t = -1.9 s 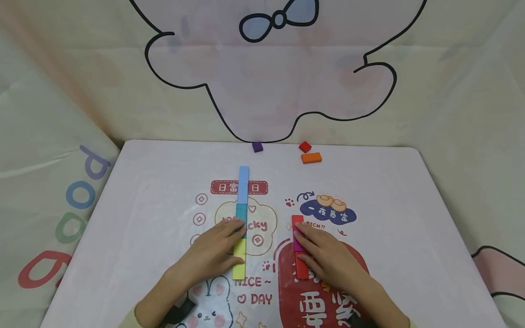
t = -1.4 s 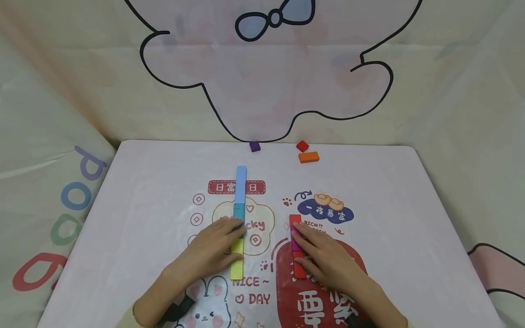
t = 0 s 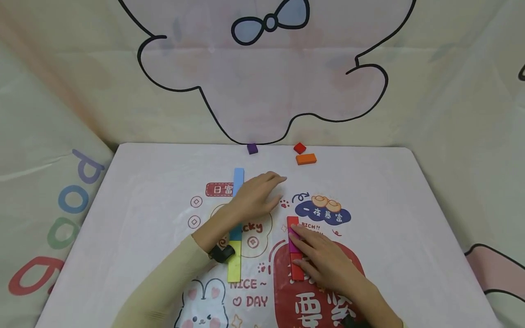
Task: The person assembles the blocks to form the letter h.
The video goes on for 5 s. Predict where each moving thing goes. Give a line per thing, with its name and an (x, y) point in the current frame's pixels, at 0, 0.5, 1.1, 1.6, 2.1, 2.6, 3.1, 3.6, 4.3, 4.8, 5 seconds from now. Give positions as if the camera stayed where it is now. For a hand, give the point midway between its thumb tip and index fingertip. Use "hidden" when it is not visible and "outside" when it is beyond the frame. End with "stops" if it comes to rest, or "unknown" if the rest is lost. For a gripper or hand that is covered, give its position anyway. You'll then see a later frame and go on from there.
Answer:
orange rectangular block: (306, 159) (306, 159) (306, 159) (308, 159) (310, 160) (310, 161) (310, 162) (300, 167) (279, 176) (268, 187) (267, 191)
left hand: (288, 189) (301, 175) (311, 167) (318, 163) (319, 168) (316, 166) (312, 163) (303, 169) (289, 176) (277, 189) (275, 193)

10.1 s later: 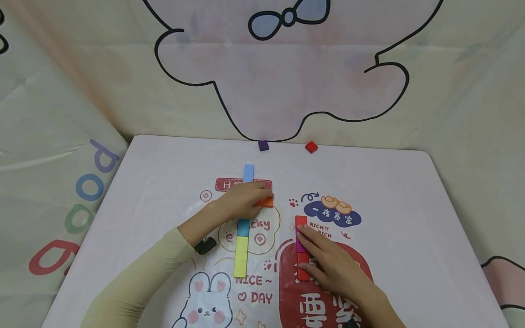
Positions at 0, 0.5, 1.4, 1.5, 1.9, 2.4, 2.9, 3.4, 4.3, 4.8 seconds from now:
small purple square block: (263, 146) (263, 146) (263, 146) (263, 146) (263, 146) (263, 146) (265, 146) (266, 148) (268, 153) (279, 176)
left hand: (273, 204) (272, 203) (273, 204) (273, 203) (275, 185) (270, 156) (271, 148) (270, 152) (274, 155) (287, 178)

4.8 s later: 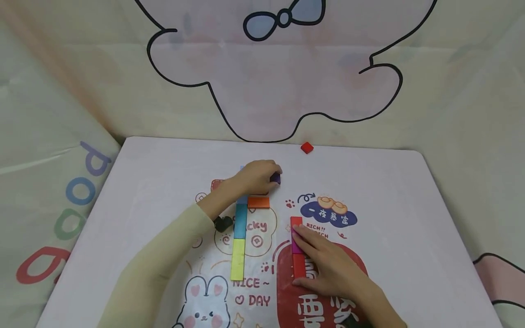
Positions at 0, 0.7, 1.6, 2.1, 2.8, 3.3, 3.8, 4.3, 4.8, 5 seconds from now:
small purple square block: (276, 178) (278, 201) stops
left hand: (284, 179) (288, 202) (285, 204) (284, 205) (284, 205) (284, 205) (284, 206) (288, 196) (294, 180) (297, 176)

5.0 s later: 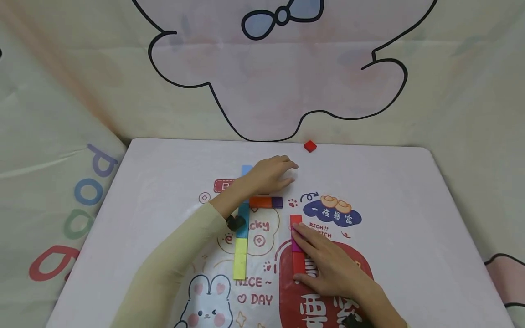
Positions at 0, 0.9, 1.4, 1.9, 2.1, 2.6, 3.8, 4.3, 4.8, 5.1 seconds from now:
small red square block: (310, 146) (310, 146) hidden hidden hidden (311, 157) (302, 178) (300, 191) (298, 199) (296, 202)
left hand: (299, 175) (312, 167) (319, 157) (318, 152) (317, 155) (315, 160) (311, 180) (310, 195) (307, 202) (305, 204)

